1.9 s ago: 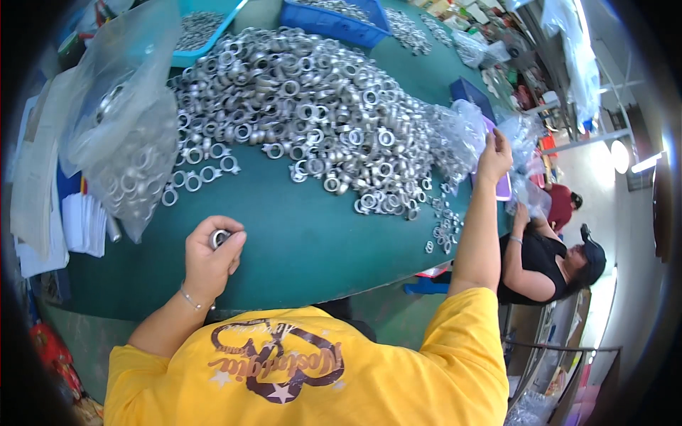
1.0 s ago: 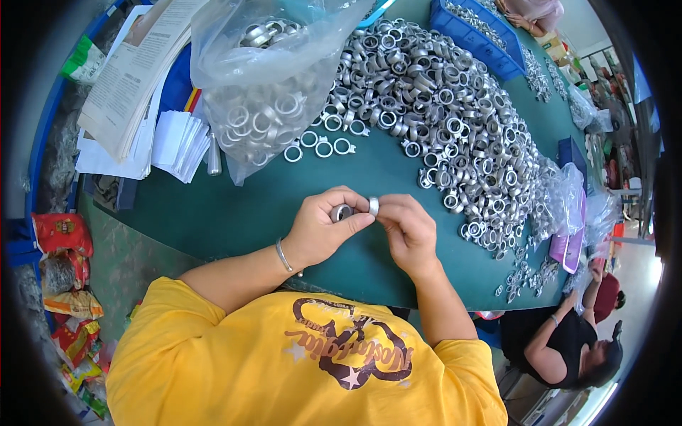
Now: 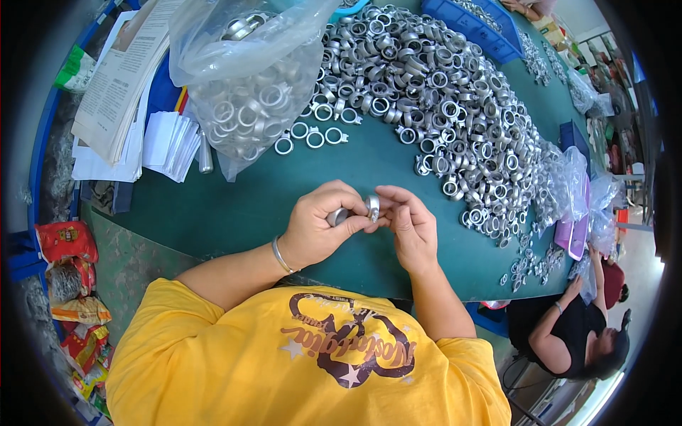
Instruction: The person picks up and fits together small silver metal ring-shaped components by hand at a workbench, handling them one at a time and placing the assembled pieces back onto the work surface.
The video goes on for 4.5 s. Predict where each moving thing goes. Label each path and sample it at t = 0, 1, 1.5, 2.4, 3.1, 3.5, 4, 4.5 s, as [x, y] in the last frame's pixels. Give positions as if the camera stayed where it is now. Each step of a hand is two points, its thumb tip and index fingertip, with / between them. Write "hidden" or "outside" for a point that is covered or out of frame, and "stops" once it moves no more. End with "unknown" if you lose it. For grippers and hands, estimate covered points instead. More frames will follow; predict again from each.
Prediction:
silver metal ring: [337, 217] outside hidden hidden hidden hidden hidden hidden
silver metal ring: [334, 135] [351, 131] [346, 171] [353, 210] [333, 205] [295, 193] [315, 219] [307, 213]
silver metal ring: [315, 140] [315, 140] [315, 140] [315, 140] [315, 140] [327, 168] [358, 212] [362, 223]
left hand: [368, 221]/[364, 213] outside [328, 174]/[326, 172] [353, 227]/[356, 218] [321, 193]/[340, 192] [315, 192]/[318, 191] [350, 225]/[347, 218] [351, 233]/[351, 228]
right hand: [383, 214]/[382, 189] [355, 149]/[350, 137] [355, 190]/[358, 181] [362, 230]/[367, 206] [347, 200]/[351, 192] [335, 180]/[336, 171] [375, 203]/[364, 196] [381, 203]/[358, 204]

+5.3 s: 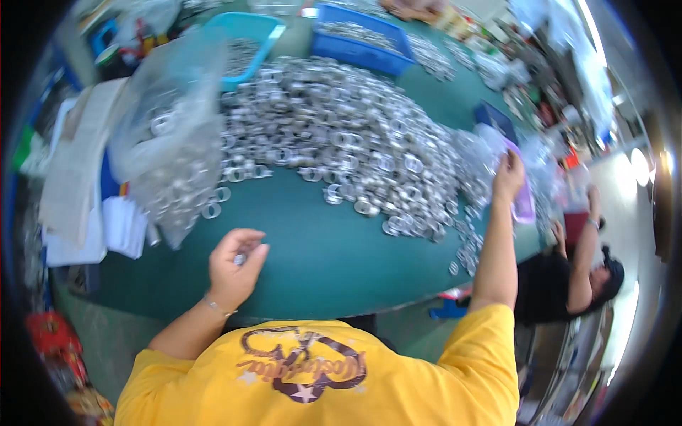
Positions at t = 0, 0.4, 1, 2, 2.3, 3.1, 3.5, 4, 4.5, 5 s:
silver metal ring: [240, 259] [232, 251] [232, 254] [272, 270] [269, 270] [262, 271] [259, 264] [263, 267] stops
silver metal ring: hidden hidden hidden [307, 257] [309, 259] [367, 215] hidden hidden hidden hidden
left hand: [264, 249]/[260, 238] [253, 239]/[250, 232] [253, 240]/[251, 233] [304, 268]/[302, 264] [304, 272]/[302, 265] [290, 267]/[285, 262] [285, 257]/[280, 254] [290, 261]/[286, 258] stops
right hand: [502, 153]/[507, 149] [244, 180]/[240, 154] [322, 251]/[318, 231] [309, 272]/[312, 266] [318, 260]/[314, 253] [372, 226]/[379, 213] [497, 163]/[503, 157] [326, 239]/[331, 234] [333, 246]/[334, 240] [341, 247]/[339, 242]

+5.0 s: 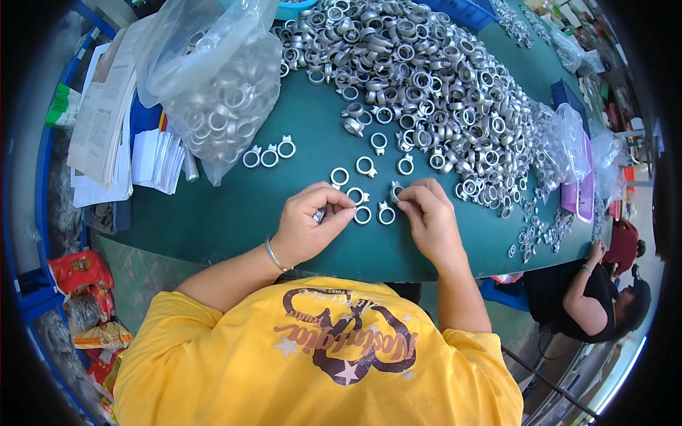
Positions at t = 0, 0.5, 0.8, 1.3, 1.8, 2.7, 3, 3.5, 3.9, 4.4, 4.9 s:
silver metal ring: [396, 193] [362, 209] [367, 214] [370, 219] [378, 209] hidden hidden hidden hidden hidden hidden
silver metal ring: [405, 166] [405, 166] [405, 166] [405, 166] [405, 166] [405, 166] [405, 166] [405, 166] [405, 166] [385, 198] [391, 212]
left hand: [349, 211]/[347, 207] [355, 221]/[355, 213] [357, 228]/[356, 220] [357, 229]/[353, 221] [352, 224]/[350, 216] [226, 37]/[224, 21] [340, 208]/[342, 152] [359, 178]/[364, 158] [359, 176]/[356, 159] [379, 209]/[377, 203] [379, 225]/[379, 217]
right hand: [405, 202]/[404, 196] [369, 221]/[371, 216] [381, 212]/[380, 204] [382, 216]/[370, 201] [384, 217]/[385, 199] [384, 190]/[387, 175] [376, 198]/[384, 177] [389, 197]/[389, 181] [413, 176]/[412, 169] [386, 211]/[389, 206] [409, 199]/[398, 189]

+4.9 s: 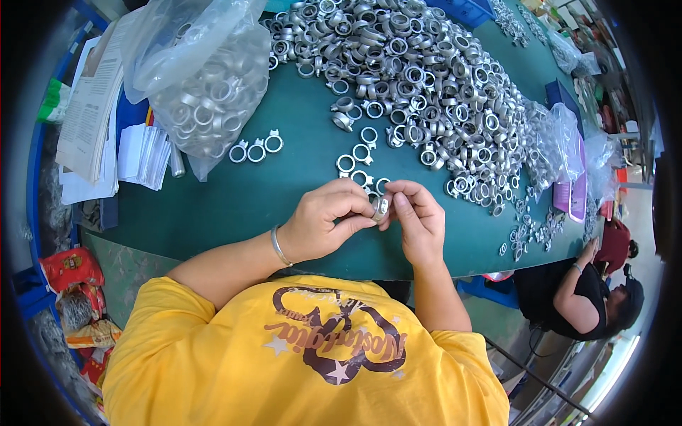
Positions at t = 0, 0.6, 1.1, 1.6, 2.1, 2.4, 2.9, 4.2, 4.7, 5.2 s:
silver metal ring: [380, 209] [387, 206] [355, 207] [342, 178] [332, 187] hidden hidden hidden hidden hidden
silver metal ring: [361, 152] [361, 152] [361, 152] [361, 152] [361, 152] [365, 152] [361, 179] [365, 186] [345, 189] [325, 192]
silver metal ring: [369, 135] [369, 135] [369, 135] [369, 135] [369, 135] [369, 135] [369, 135] [369, 135] [370, 142] [365, 178]
left hand: [368, 222]/[368, 214] [366, 214]/[366, 205] [353, 181]/[373, 191] [327, 156]/[361, 161] [328, 157]/[345, 164] [338, 160]/[340, 164] [353, 182]/[356, 181] [352, 183]/[359, 181] [340, 164]/[344, 167] [359, 195]/[359, 185]
right hand: [399, 195]/[389, 186] [396, 217]/[398, 192] [381, 200]/[385, 190] [354, 197]/[361, 173] [359, 191]/[360, 180] [371, 166]/[370, 160] [366, 192]/[367, 186] [370, 200]/[380, 190] [372, 156]/[373, 148] [369, 189]/[380, 165]

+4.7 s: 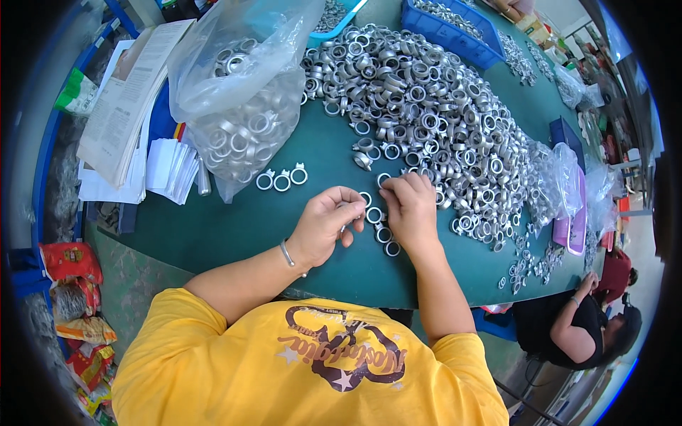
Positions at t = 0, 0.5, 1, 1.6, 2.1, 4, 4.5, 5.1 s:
silver metal ring: [362, 223] [344, 225] [345, 225] [351, 230] hidden hidden hidden hidden
silver metal ring: [385, 181] [380, 214] [377, 217] [372, 216] [216, 25] hidden hidden hidden
silver metal ring: hidden hidden hidden hidden hidden hidden [365, 150] [384, 208]
silver metal ring: [298, 176] [298, 176] [298, 176] [298, 176] [298, 176] hidden [299, 176] [281, 183]
left hand: [358, 201]/[361, 203] [373, 230]/[374, 220] [373, 231]/[372, 222] [359, 209]/[375, 203] [239, 36]/[237, 33] [335, 193]/[337, 190] [292, 194]/[292, 166] [375, 218]/[375, 211]
right hand: [385, 194]/[387, 186] [382, 224]/[393, 203] [377, 230]/[397, 214] [383, 232]/[391, 234] [398, 203]/[400, 199] [573, 180]/[577, 176] [387, 158]/[375, 146] [385, 220]/[387, 217]

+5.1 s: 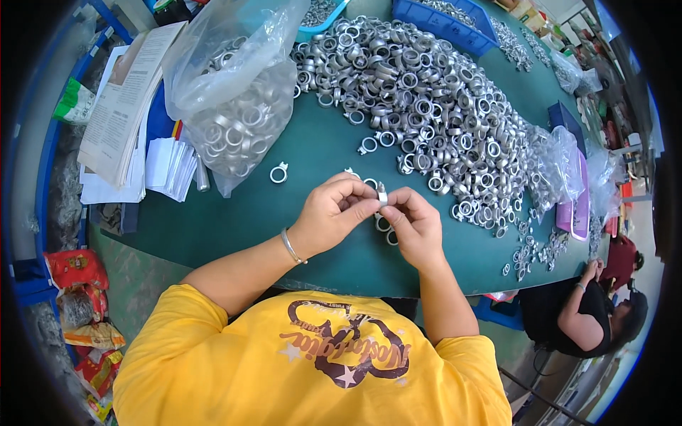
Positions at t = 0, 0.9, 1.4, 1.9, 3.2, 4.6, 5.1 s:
silver metal ring: [382, 195] [386, 214] [346, 188] [329, 190] [329, 196] hidden hidden
silver metal ring: [369, 145] [369, 145] [369, 145] [366, 180] [373, 198] hidden hidden
left hand: [373, 205]/[373, 198] [370, 217]/[369, 210] [341, 171]/[356, 184] [356, 187]/[356, 180] [358, 197]/[360, 185] [331, 178]/[361, 174] [368, 224]/[367, 218]
right hand: [383, 207]/[385, 204] [396, 220]/[397, 200] [388, 173]/[383, 162] [372, 191]/[376, 182] [376, 206]/[385, 190] [361, 221]/[369, 212] [392, 206]/[390, 191]

